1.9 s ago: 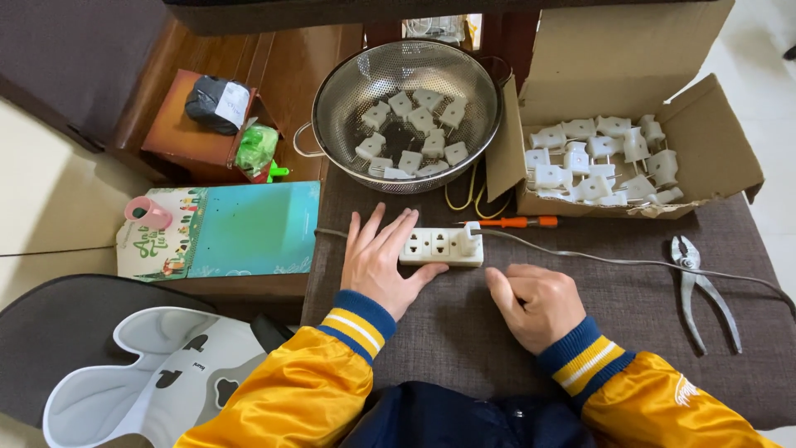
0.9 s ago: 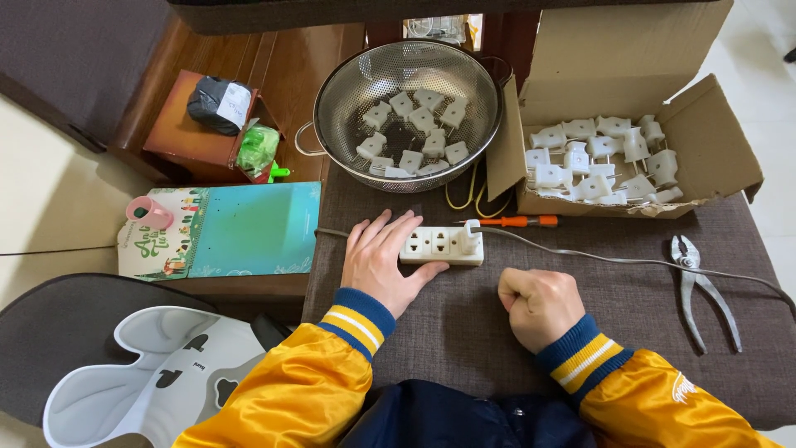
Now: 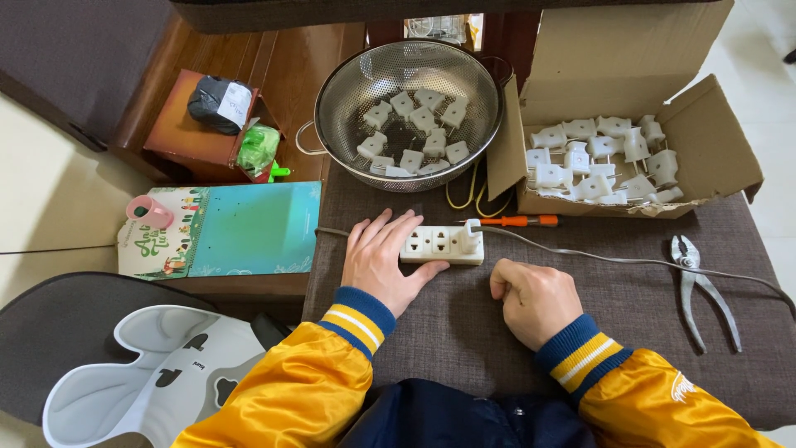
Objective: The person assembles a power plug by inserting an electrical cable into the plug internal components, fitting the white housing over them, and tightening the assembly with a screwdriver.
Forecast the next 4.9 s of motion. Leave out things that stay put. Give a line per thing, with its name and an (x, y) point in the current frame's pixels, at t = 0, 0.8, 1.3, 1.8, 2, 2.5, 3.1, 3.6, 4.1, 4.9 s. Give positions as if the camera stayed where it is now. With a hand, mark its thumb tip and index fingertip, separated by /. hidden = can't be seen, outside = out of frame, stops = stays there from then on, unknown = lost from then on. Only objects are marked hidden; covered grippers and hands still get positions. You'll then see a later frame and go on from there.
right hand: (514, 276)/(501, 297) (516, 275)/(500, 295) (515, 275)/(500, 295) (514, 274)/(500, 294) (514, 274)/(500, 295) (514, 274)/(500, 296) (515, 274)/(500, 294) (519, 273)/(493, 278) (514, 269)/(489, 261) (466, 255)/(473, 223)

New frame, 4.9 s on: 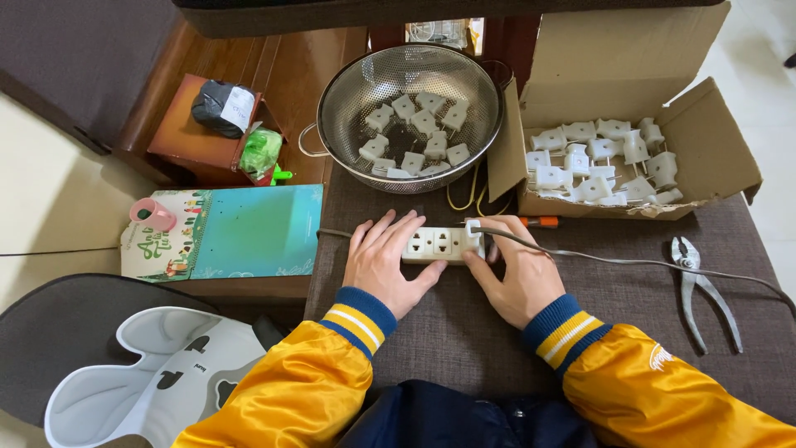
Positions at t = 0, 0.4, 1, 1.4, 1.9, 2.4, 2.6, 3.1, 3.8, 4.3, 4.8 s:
white power strip: (443, 245) (442, 246) (443, 245) (442, 245) (443, 245) (443, 246) (443, 246) (429, 230) stops
white plug with grey cable: (474, 231) (473, 236) (474, 235) (475, 235) (476, 235) (484, 232) (489, 229) (495, 222) (456, 265) stops
left hand: (442, 266)/(423, 218) (445, 268)/(423, 218) (443, 267)/(423, 217) (444, 267)/(425, 218) (444, 268)/(425, 218) (447, 270)/(426, 220) (446, 269)/(425, 219) (416, 253)/(405, 199) (456, 284)/(451, 241) (452, 284)/(442, 258) (449, 281)/(449, 255)
right hand: (467, 258)/(474, 226) (470, 257)/(473, 228) (469, 252)/(471, 225) (470, 249)/(473, 223) (472, 248)/(472, 221) (478, 244)/(478, 218) (484, 237)/(486, 209) (491, 238)/(494, 207) (454, 280)/(453, 247) (492, 263)/(495, 279) (475, 281)/(470, 267)

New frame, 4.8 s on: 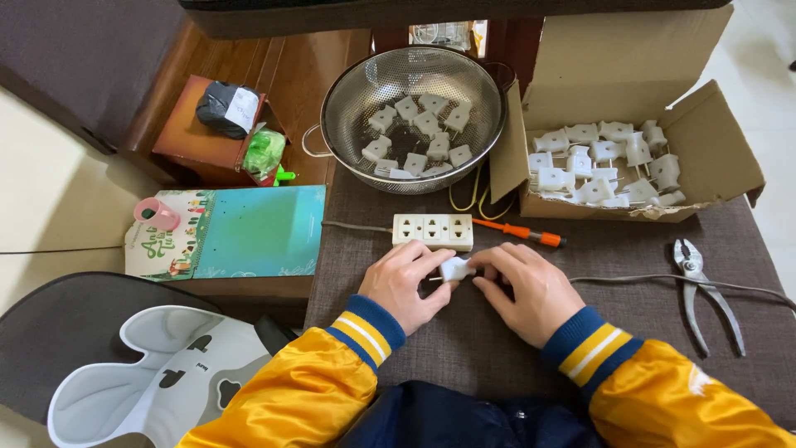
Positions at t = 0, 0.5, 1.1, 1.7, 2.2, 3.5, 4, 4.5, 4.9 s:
right hand: (479, 282)/(474, 267) (484, 273)/(483, 247) (473, 292)/(463, 252) (477, 282)/(466, 256) stops

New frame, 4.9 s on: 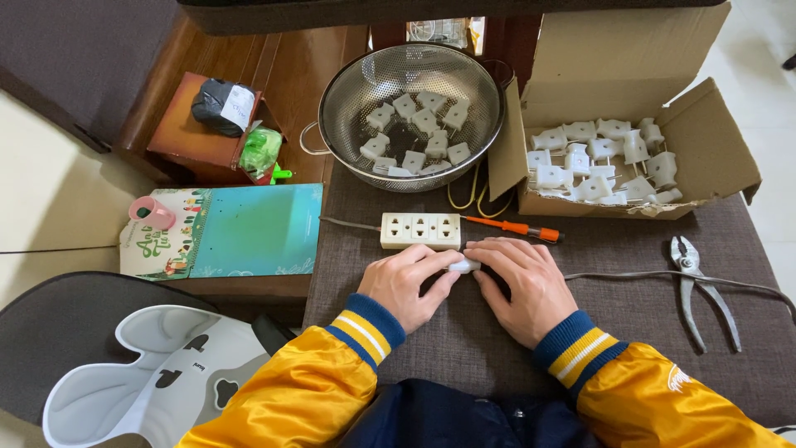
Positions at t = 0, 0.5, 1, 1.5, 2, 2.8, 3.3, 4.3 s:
white plug with grey cable: (463, 265) (461, 263) (457, 261) (451, 257) (448, 253) (447, 249) (447, 251) (448, 260)
orange screwdriver: (515, 228) (515, 228) (512, 225) (564, 226) (534, 239) (538, 239) (522, 249) (507, 266)
left hand: (455, 273)/(459, 257) (452, 281)/(456, 250) (451, 283)/(448, 251) (448, 279)/(442, 255) (444, 272)/(445, 243) (444, 270)/(445, 239) (445, 261)/(446, 246) (444, 244)/(437, 281)
right hand: (476, 274)/(468, 254) (486, 267)/(473, 248) (526, 249)/(527, 221) (579, 233)/(573, 220) (552, 237)/(550, 237) (558, 232)/(557, 239) (534, 245)/(534, 244) (506, 267)/(514, 267)

